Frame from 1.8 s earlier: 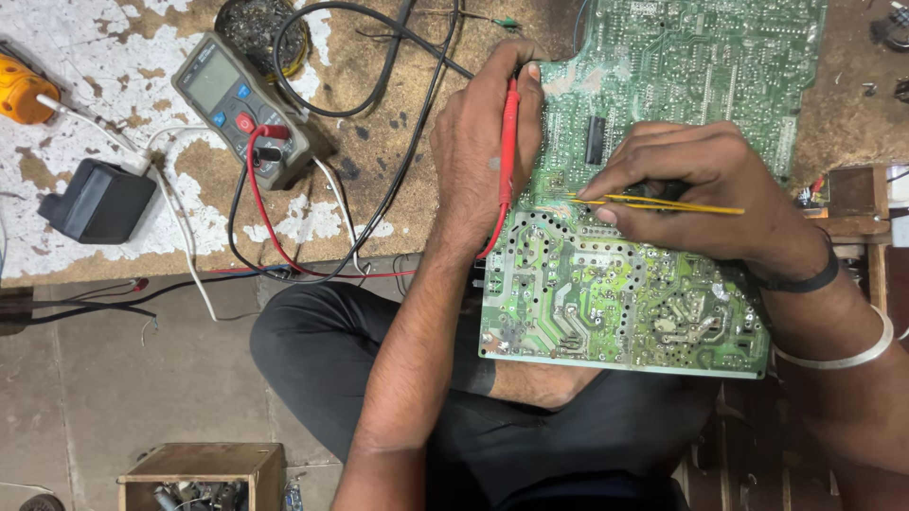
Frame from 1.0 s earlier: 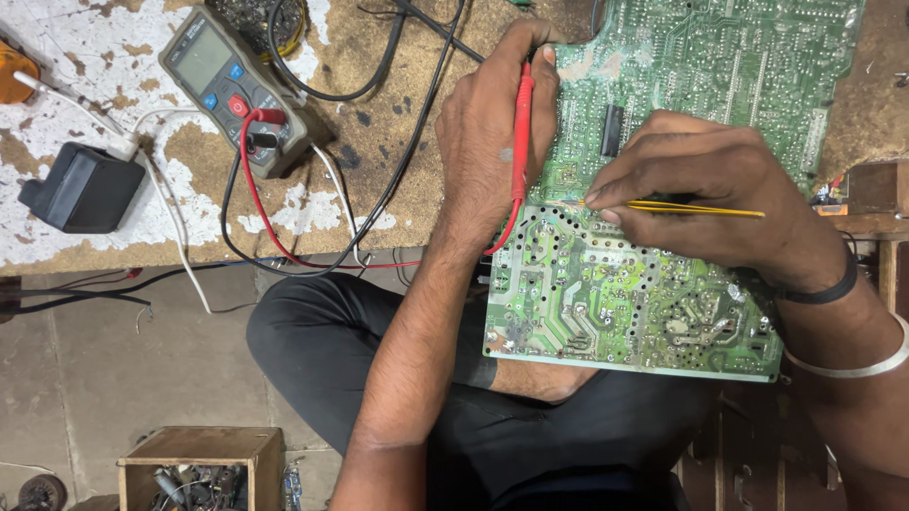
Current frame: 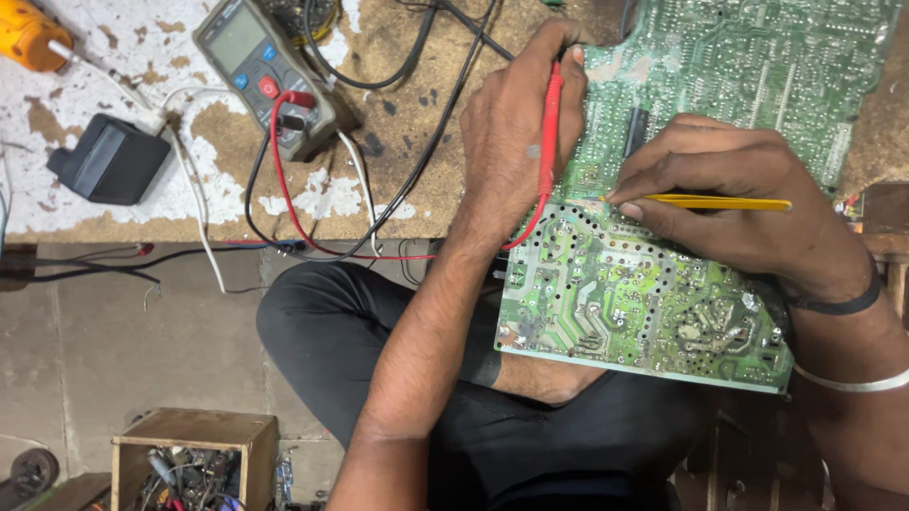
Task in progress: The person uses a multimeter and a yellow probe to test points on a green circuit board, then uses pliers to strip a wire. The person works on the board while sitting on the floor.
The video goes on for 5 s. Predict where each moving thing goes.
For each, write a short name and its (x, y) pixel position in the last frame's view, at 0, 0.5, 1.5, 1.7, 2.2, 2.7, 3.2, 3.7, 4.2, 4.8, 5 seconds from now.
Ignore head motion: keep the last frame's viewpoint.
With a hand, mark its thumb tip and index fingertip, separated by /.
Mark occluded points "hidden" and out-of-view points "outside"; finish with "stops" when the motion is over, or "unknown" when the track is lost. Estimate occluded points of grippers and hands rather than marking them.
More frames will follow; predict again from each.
green circuit board: (702, 159) (699, 156) (708, 162) (709, 161) (708, 162) (705, 163) (720, 160) (702, 202) (700, 179) (706, 150) (702, 138)
yellow tweezers: (699, 203) (691, 200) (697, 209) (686, 202) (689, 211) (683, 210) (691, 202) (714, 172) (689, 132) (686, 88) (691, 85)
red multimeter probe: (550, 125) (549, 127) (556, 131) (556, 131) (569, 137) (567, 139) (569, 125) (527, 155) (490, 187) (514, 193) (545, 148)
left hand: (578, 56)/(579, 35) (578, 55)/(581, 35) (579, 54)/(581, 28) (582, 57)/(583, 32) (582, 59)/(586, 25) (583, 57)/(586, 30) (585, 44)/(590, 16) (599, 53)/(589, 43) (558, 111)/(508, 61) (583, 138)/(514, 91) (625, 82)/(548, 73)
right hand: (625, 215)/(620, 203) (621, 218)/(619, 205) (639, 230)/(624, 208) (632, 228)/(616, 206) (631, 229)/(620, 205) (630, 228)/(613, 202) (633, 226)/(614, 198) (661, 183)/(637, 149) (649, 137)/(619, 99) (645, 106)/(618, 67) (650, 108)/(622, 68)

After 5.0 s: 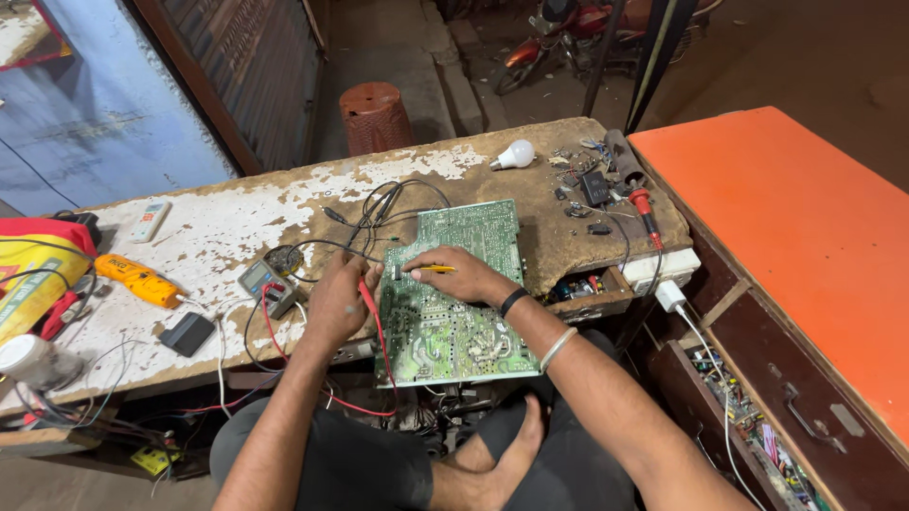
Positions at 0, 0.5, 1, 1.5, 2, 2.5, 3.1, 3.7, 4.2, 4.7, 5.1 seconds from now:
green circuit board: (457, 288) (451, 289) (446, 298) (432, 290) (433, 290) (429, 290) (431, 293) (428, 292) (431, 293) (427, 293) (416, 292)
yellow tweezers: (435, 268) (426, 283) (432, 289) (427, 276) (434, 293) (443, 287) (431, 294) (431, 292) (430, 294) (421, 300) (423, 274)
red multimeter probe: (371, 304) (328, 291) (311, 325) (312, 337) (329, 342) (328, 340) (333, 346) stops
left hand: (382, 265)/(366, 277) (344, 258)/(360, 279) (348, 298)/(376, 280) (342, 303)/(361, 279) (364, 308)/(374, 290) (364, 305)/(376, 289) (365, 310)/(373, 291) (363, 308)/(372, 290) (362, 309)/(371, 292) (361, 309)/(368, 291) (353, 301)/(367, 293)
right hand: (414, 278)/(406, 272) (412, 296)/(401, 277) (408, 311)/(394, 289) (405, 300)/(398, 274) (418, 307)/(415, 299) (421, 303)/(415, 303) (412, 312)/(405, 309) (411, 310)/(402, 307) (410, 310)/(400, 307) (403, 315)/(395, 312) (403, 272)/(408, 284)

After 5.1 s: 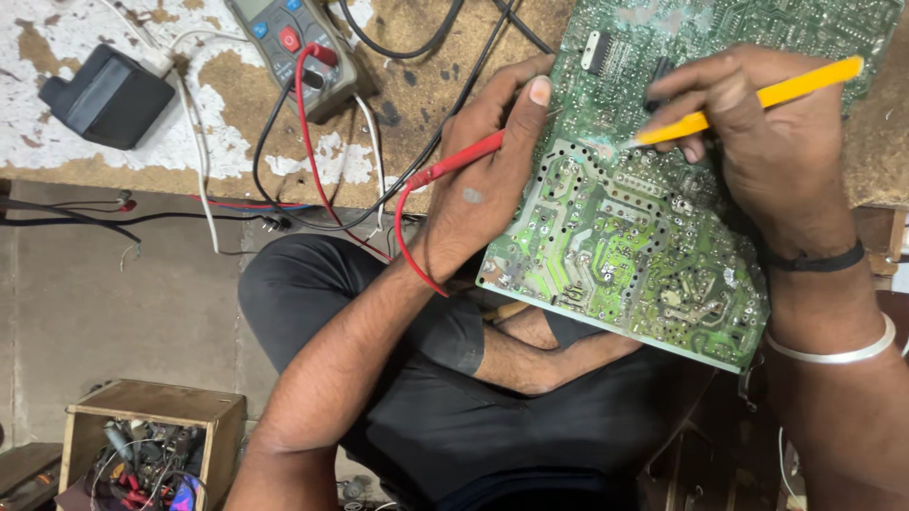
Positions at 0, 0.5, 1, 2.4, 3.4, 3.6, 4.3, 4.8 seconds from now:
yellow tweezers: (744, 104) (698, 45) (685, 84) (683, 85) (682, 80) (684, 82) stops
right hand: (712, 83)/(664, 87) (640, 86)/(625, 80) (622, 114)/(605, 105) (621, 113)/(605, 114) (623, 108)/(606, 110) (625, 108)/(605, 107) (624, 118)/(605, 114) (629, 119)/(610, 118)

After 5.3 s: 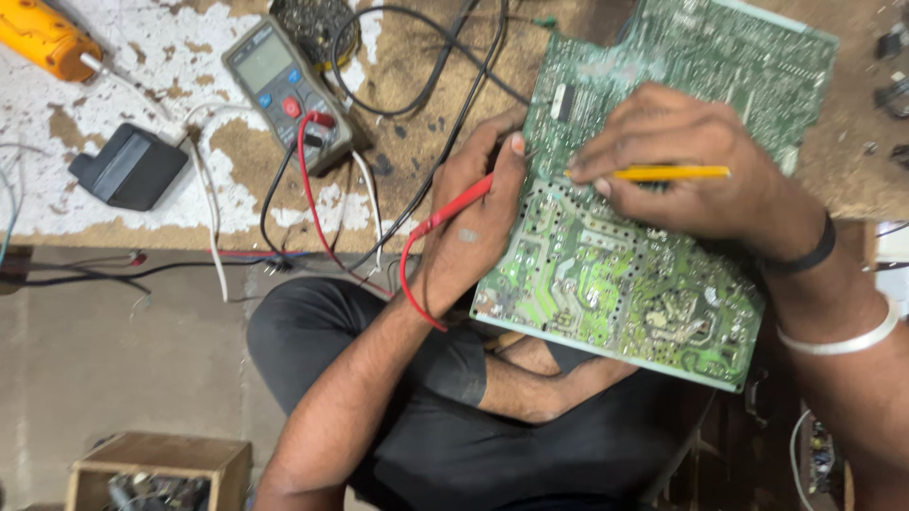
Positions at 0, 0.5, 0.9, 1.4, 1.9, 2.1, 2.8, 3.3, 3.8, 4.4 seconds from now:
green circuit board: (656, 173) (649, 179) (654, 182) (654, 186) (658, 188) (663, 186) (672, 187) (673, 186) (689, 192) (676, 194)
yellow tweezers: (649, 175) (653, 189) (636, 187) (649, 193) (651, 187) (695, 148) (672, 139) (669, 146) (665, 196) hidden
red multimeter probe: (460, 203) (458, 199) (460, 200) (462, 202) (458, 205) (471, 218) (498, 217) (502, 222) (503, 225) (492, 208)
left hand: (516, 138)/(521, 111) (510, 135)/(514, 109) (512, 138)/(516, 114) (511, 140)/(517, 116) (514, 135)/(519, 104) (524, 152)/(530, 103) (571, 178)/(566, 166) (573, 194)/(572, 165) (577, 185)/(579, 170) (565, 176)/(562, 163)
right hand: (597, 191)/(585, 182) (594, 202)/(571, 187) (593, 203)/(571, 185) (600, 208)/(579, 187) (606, 204)/(592, 179) (655, 150)/(636, 145) (645, 150)/(623, 140) (637, 160)/(620, 141) (640, 223)/(651, 184) (638, 198)/(594, 177)

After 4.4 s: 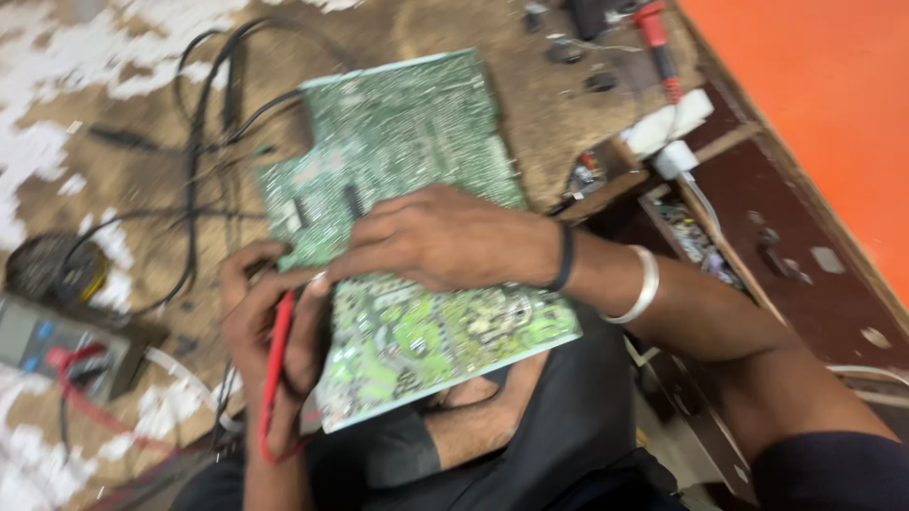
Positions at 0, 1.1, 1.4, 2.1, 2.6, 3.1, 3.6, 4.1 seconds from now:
green circuit board: (419, 234) (426, 233) (416, 232) (406, 228) (400, 230) (404, 236) (375, 244) (369, 244)
left hand: (322, 283)/(316, 274) (315, 280)/(305, 270) (313, 282)/(307, 268) (313, 280)/(302, 266) (310, 282)/(301, 269) (312, 287)/(302, 274) (259, 286)/(248, 255) (263, 285)/(245, 249)
right hand: (384, 262)/(330, 276) (385, 267)/(327, 272) (383, 263)/(319, 271) (353, 258)/(325, 255) (352, 262)/(322, 261) (369, 275)/(316, 277) (376, 256)/(346, 269) (375, 274)/(339, 281)

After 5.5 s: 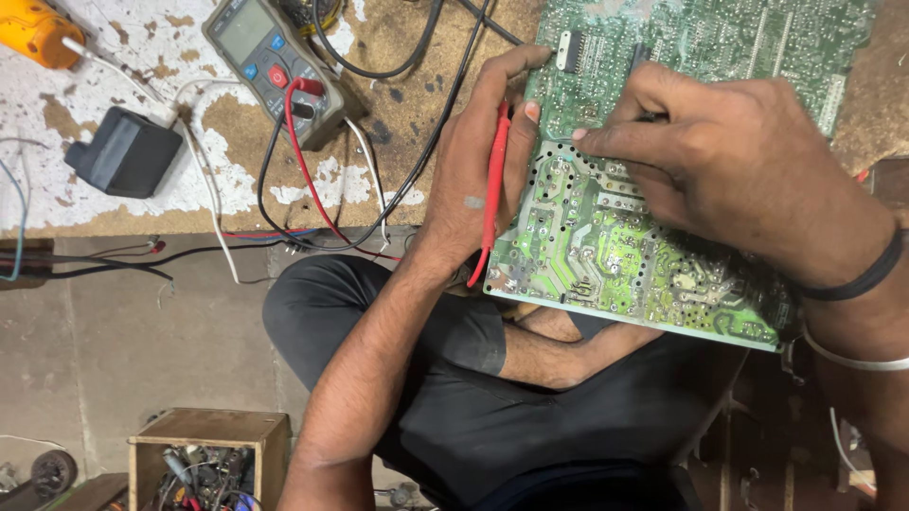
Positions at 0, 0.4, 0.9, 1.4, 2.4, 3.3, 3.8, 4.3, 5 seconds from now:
green circuit board: (682, 121) (681, 117) (686, 115) (687, 115) (683, 118) (681, 120) (684, 116) (687, 120) (700, 118)
right hand: (634, 157)/(592, 145) (643, 162)/(595, 147) (650, 160)/(607, 137) (648, 157)/(605, 136) (654, 151)/(605, 147) (635, 152)/(593, 140) (640, 157)/(597, 142) (648, 149)/(602, 141) (653, 145)/(610, 143)

